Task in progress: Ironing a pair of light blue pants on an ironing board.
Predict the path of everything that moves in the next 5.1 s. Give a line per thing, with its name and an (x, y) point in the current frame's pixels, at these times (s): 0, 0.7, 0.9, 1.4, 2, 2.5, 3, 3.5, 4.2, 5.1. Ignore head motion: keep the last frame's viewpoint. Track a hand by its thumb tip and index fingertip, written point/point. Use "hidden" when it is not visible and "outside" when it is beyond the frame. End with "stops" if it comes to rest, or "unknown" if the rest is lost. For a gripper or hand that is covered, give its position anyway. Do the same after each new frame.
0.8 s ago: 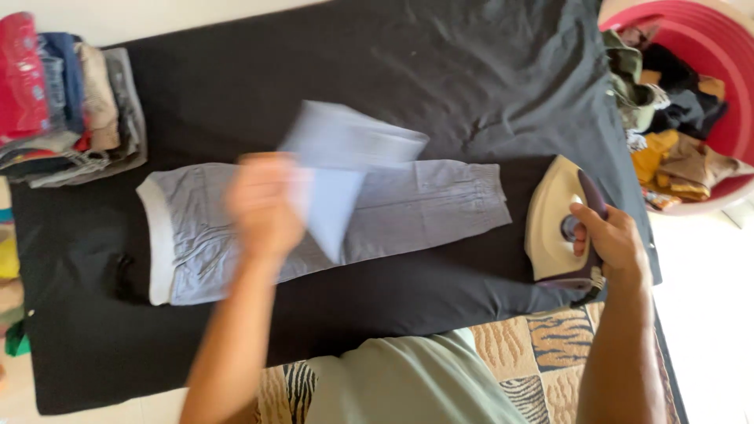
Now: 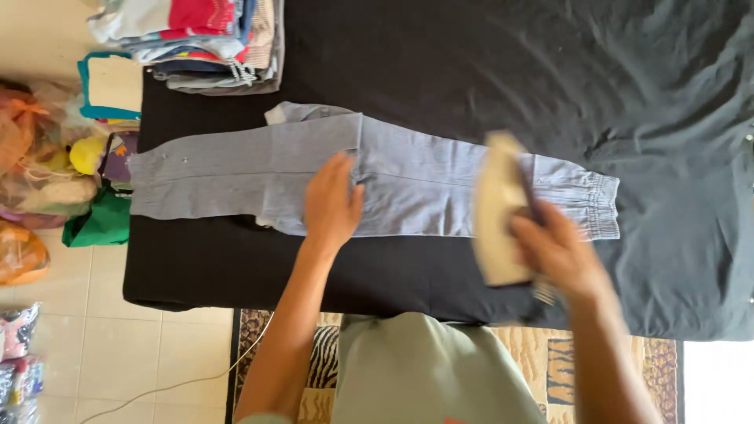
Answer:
light blue pants: (371, 180) (368, 182) (368, 182) (368, 182) (364, 188) (357, 184) (356, 191) (353, 190) (356, 191) (360, 183)
cream and purple iron: (507, 212) (399, 210) (397, 163) (403, 170) (399, 189) (386, 154) (346, 124) (412, 175) (401, 151) (458, 174)
left hand: (358, 187)/(349, 159) (371, 178)/(367, 147) (370, 177)/(366, 147) (369, 177)/(364, 147) (361, 137)/(351, 111) (332, 166)/(326, 165) (334, 166)/(327, 163) (331, 167)/(325, 165) (329, 166)/(323, 163) (358, 232)/(339, 216)
right hand: (517, 223)/(516, 223) (398, 206)/(408, 222) (396, 160)/(403, 181) (400, 171)/(409, 186) (403, 185)/(413, 193) (393, 159)/(403, 151) (353, 123)/(359, 114) (419, 177)/(428, 165) (415, 157)/(425, 144) (468, 171)/(481, 161)

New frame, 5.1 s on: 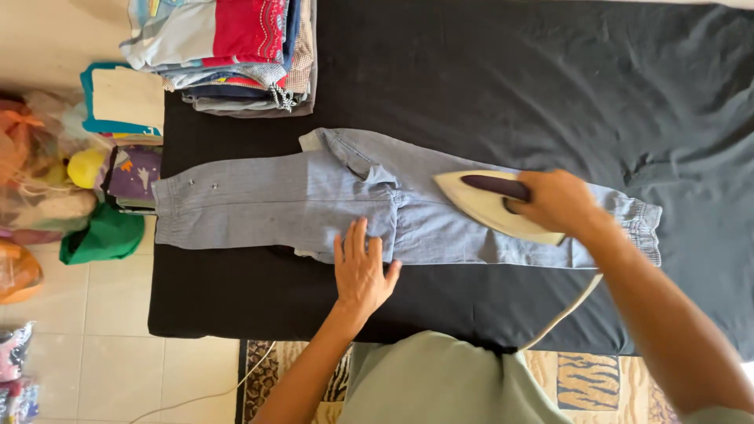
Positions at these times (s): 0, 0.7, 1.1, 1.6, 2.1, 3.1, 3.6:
cream and purple iron: (497, 203) (423, 223) (421, 216) (420, 203) (416, 246) (365, 248) (386, 241)
left hand: (395, 259)/(376, 243) (356, 210)/(351, 202) (354, 210)/(349, 199) (363, 243)/(344, 213) (348, 213)/(333, 212) (348, 198)/(331, 193) (350, 201)/(332, 196)
right hand: (509, 200)/(521, 190) (417, 208)/(426, 239) (414, 205)/(423, 235) (416, 195)/(422, 227) (413, 232)/(421, 267) (380, 258)/(379, 250) (401, 254)/(404, 246)

